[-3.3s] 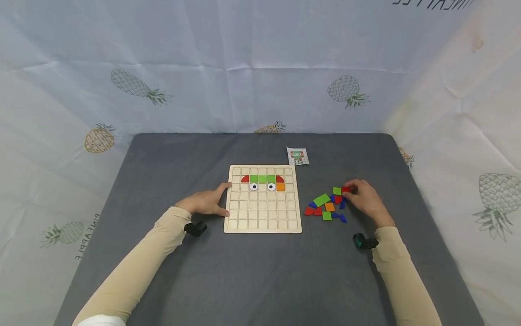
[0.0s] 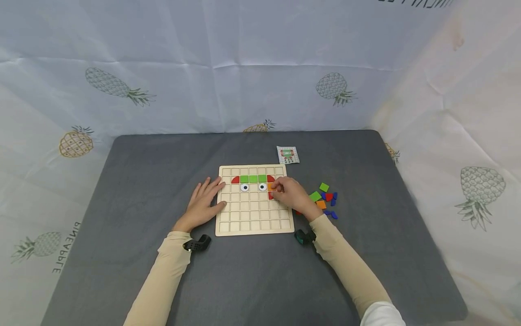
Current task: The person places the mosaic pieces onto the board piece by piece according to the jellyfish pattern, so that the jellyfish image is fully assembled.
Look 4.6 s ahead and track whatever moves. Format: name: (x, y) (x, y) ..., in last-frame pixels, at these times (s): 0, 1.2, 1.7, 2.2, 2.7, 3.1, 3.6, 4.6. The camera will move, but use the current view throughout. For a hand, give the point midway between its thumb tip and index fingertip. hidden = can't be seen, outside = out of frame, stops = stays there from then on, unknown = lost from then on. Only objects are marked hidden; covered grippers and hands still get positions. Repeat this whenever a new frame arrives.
green square tile: (325, 187) (325, 187) (322, 187) (324, 186) (322, 183) (308, 181) (283, 181) (264, 193)
right hand: (271, 193) (321, 180) (325, 182) (327, 186) (323, 184) (310, 179) (285, 179) (264, 191)

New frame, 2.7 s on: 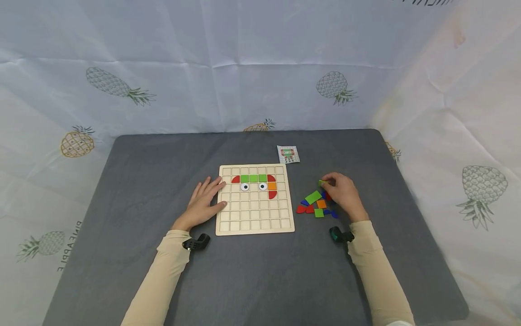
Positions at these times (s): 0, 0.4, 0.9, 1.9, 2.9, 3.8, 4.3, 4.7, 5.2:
green square tile: (322, 183) (308, 180) (283, 181) (265, 192) stops
right hand: (324, 184) (311, 179) (285, 179) (264, 190) (262, 192) (289, 180) (312, 180) (319, 186) (320, 193)

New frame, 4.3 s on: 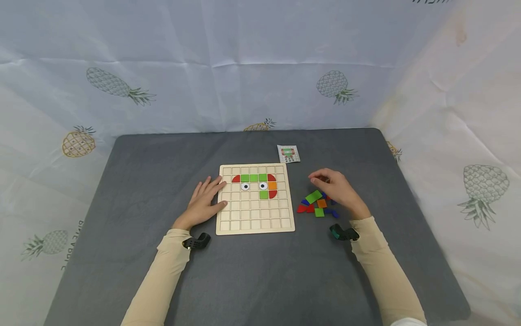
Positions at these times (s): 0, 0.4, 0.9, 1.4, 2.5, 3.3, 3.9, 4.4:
green square tile: (317, 195) (317, 195) (317, 195) (317, 193) (315, 187) (295, 177) (265, 175) (255, 180)
right hand: (312, 180) (320, 185) (320, 192) (320, 193) (319, 188) (299, 177) (269, 173) (257, 179)

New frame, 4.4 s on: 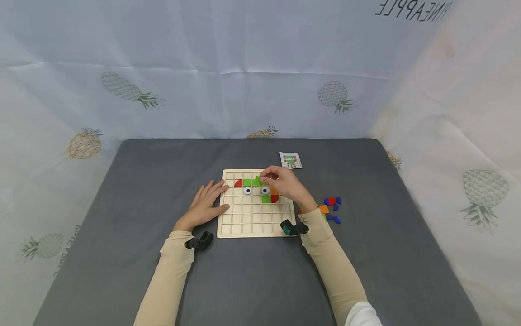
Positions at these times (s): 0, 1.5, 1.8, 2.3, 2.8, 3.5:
green square tile: (257, 181) (257, 199) stops
right hand: (260, 181) (255, 196) (254, 197) (260, 189) (294, 190) (297, 183)

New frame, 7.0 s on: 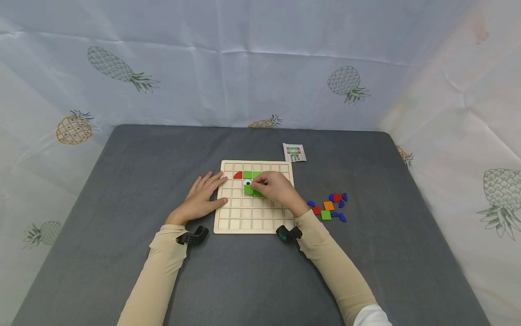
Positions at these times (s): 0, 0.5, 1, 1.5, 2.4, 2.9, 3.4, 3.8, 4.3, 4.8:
orange square tile: (329, 206) (329, 206) (329, 206) (329, 206) (329, 206) (329, 206) (328, 206) (327, 206) (323, 199) (309, 178)
right hand: (250, 187) (248, 191) (247, 191) (254, 184) (315, 182) (330, 196) (329, 206) (329, 208) (327, 202) (314, 179)

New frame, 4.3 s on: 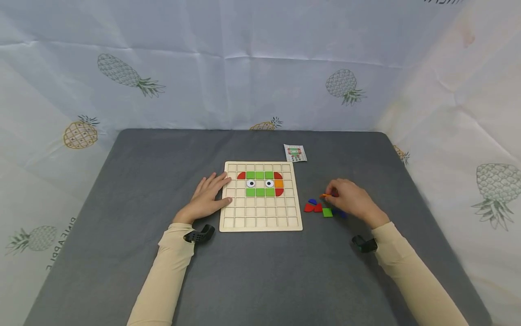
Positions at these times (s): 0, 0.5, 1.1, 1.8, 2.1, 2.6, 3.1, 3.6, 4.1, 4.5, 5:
orange square tile: (324, 197) (311, 176) (278, 160) (254, 165) (248, 170) (240, 181) stops
right hand: (328, 199) (316, 177) (280, 160) (254, 165) (247, 169) (238, 178) (237, 181) (238, 182) (255, 172) (278, 167) (303, 163)

